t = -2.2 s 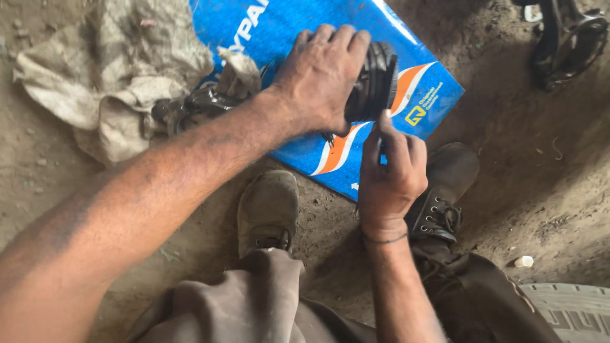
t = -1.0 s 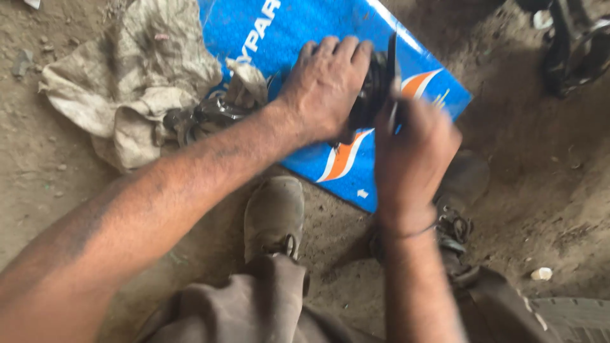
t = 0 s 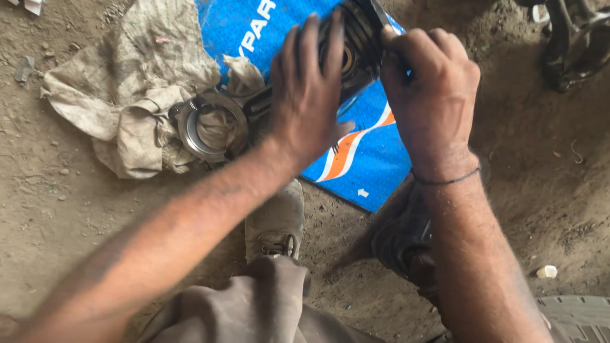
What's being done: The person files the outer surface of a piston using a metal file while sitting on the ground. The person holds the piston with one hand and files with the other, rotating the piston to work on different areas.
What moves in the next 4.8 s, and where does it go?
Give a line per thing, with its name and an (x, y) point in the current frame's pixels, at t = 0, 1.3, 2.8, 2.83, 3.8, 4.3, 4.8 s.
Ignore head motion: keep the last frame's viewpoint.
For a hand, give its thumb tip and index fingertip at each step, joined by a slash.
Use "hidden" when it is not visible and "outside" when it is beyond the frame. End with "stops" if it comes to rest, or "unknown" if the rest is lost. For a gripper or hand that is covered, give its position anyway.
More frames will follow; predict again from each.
piston with connecting rod: (351, 52) (355, 55) (358, 43) (356, 43) (364, 48) (359, 48) (359, 47)
flat metal file: (386, 29) (391, 64) (398, 5) (398, 11) (401, 23) (397, 52) (397, 56)
left hand: (350, 111)/(342, 13) (341, 104)/(340, 21) (343, 97)/(346, 10) (343, 97)/(346, 9) (348, 93)/outside (344, 94)/outside (340, 93)/(344, 3)
right hand: (393, 55)/(393, 55) (388, 70)/(394, 62) (390, 45)/(398, 47) (390, 55)/(398, 53) (398, 44)/(405, 42) (394, 54)/(402, 40) (386, 71)/(394, 56)

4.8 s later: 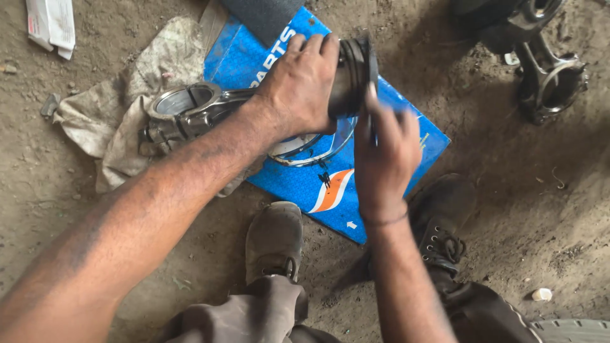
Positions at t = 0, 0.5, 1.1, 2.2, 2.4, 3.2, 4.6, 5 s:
piston with connecting rod: (342, 80) (343, 81) (344, 80) (339, 80) (345, 79) (339, 83) (328, 121) (329, 113)
flat metal file: (372, 88) (372, 106) (374, 93) (367, 55) (371, 115) (372, 92) (393, 143) (387, 137)
left hand: (328, 120)/(327, 44) (328, 123)/(328, 43) (330, 119)/(328, 44) (330, 118)/(326, 53) (331, 126)/(324, 51) (331, 126)/(324, 46) (344, 139)/(323, 114) (337, 131)/(302, 131)
right hand: (363, 100)/(369, 88) (365, 121)/(369, 112) (369, 110)/(370, 101) (369, 96)/(369, 88) (369, 128)/(372, 125) (370, 107)/(375, 101) (398, 116)/(393, 106) (390, 150)/(406, 137)

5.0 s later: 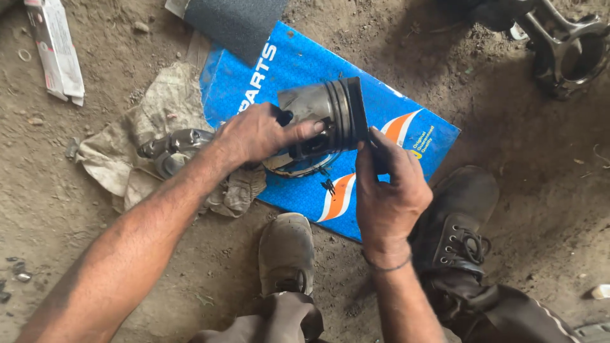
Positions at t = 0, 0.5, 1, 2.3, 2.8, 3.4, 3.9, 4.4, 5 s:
flat metal file: (361, 131) (352, 121) (352, 94) (349, 104) (342, 80) (351, 109) (357, 135) (357, 128) (360, 130)
left hand: (318, 132)/(293, 136) (322, 144)/(304, 121) (326, 143)/(294, 128) (327, 151)/(293, 135) (325, 154)/(294, 134) (324, 156)/(292, 135) (323, 152)/(292, 132) (328, 156)/(293, 133) (326, 144)/(293, 126)
right hand: (368, 144)/(379, 129) (353, 120)/(358, 111) (352, 104)/(356, 99) (344, 96)/(346, 87) (347, 88)/(349, 79) (345, 107)/(350, 116) (354, 152)/(355, 124) (357, 149)/(357, 122) (359, 146)/(360, 122)

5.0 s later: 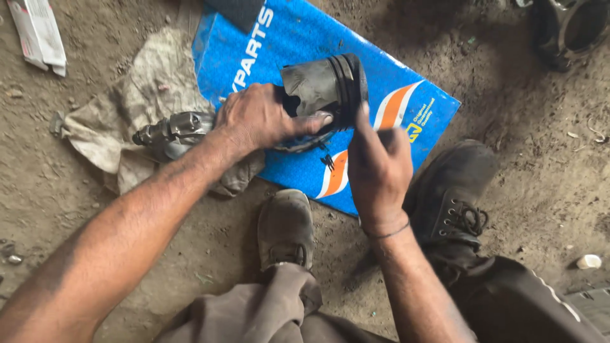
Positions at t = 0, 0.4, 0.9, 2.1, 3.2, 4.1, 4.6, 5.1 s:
piston with connecting rod: (315, 92) (312, 87) (306, 86) (301, 85) (313, 76) (309, 82) (312, 87) (313, 81)
flat metal file: (362, 105) (359, 112) (354, 106) (347, 95) (361, 103) (348, 70) (354, 130) (349, 128)
left hand: (325, 121)/(289, 103) (320, 113)/(296, 100) (315, 108)/(303, 93) (313, 100)/(304, 82) (322, 98)/(302, 87) (311, 84)/(306, 91) (311, 82)/(303, 96) (305, 74)/(311, 86)
right hand: (361, 122)/(363, 95) (356, 129)/(361, 99) (353, 121)/(356, 90) (347, 108)/(350, 80) (348, 67)/(349, 48) (346, 103)/(349, 84) (351, 121)/(357, 93) (347, 140)/(350, 118)

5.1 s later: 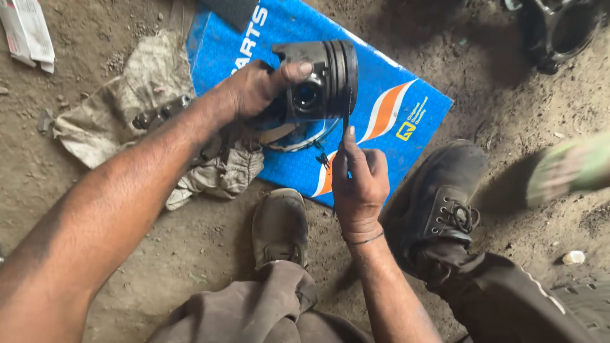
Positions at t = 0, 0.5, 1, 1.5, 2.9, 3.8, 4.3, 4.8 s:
piston with connecting rod: (311, 82) (306, 75) (293, 52) (291, 53) (282, 83) (306, 79) (312, 90) (312, 91)
flat metal file: (346, 129) (347, 117) (335, 34) (340, 48) (324, 74) (311, 53) (335, 105) (337, 124)
left hand: (303, 74)/(308, 87) (308, 115)/(272, 89) (297, 73)/(290, 68) (293, 75)/(286, 66) (303, 130)/(237, 70) (313, 128)/(289, 44) (310, 132)/(297, 54) (309, 126)/(298, 44)
right hand: (344, 141)/(347, 118) (346, 139)/(348, 120) (349, 79)/(345, 52) (354, 81)/(346, 57) (333, 107)/(328, 85) (328, 98)/(322, 76) (331, 108)/(333, 95) (333, 110)/(333, 87)

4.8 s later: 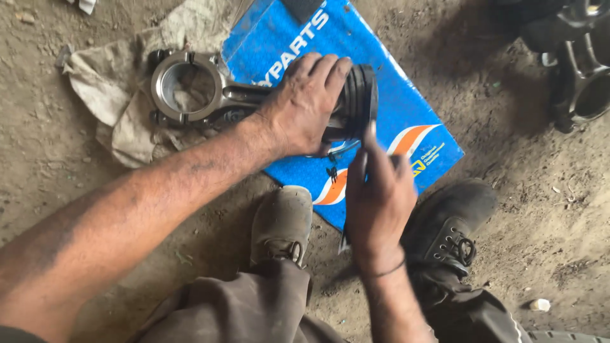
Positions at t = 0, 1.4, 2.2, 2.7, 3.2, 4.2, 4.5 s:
piston with connecting rod: (345, 103) (347, 102) (346, 101) (346, 102) (349, 100) (345, 98) (349, 87)
flat metal file: (366, 148) (372, 137) (368, 137) (371, 136) (376, 120) (372, 78) (376, 133)
right hand: (366, 132)/(374, 110) (361, 127)/(370, 105) (364, 125)/(371, 97) (370, 141)/(377, 117) (369, 140)/(376, 113) (367, 112)/(373, 90) (371, 163)/(377, 143)

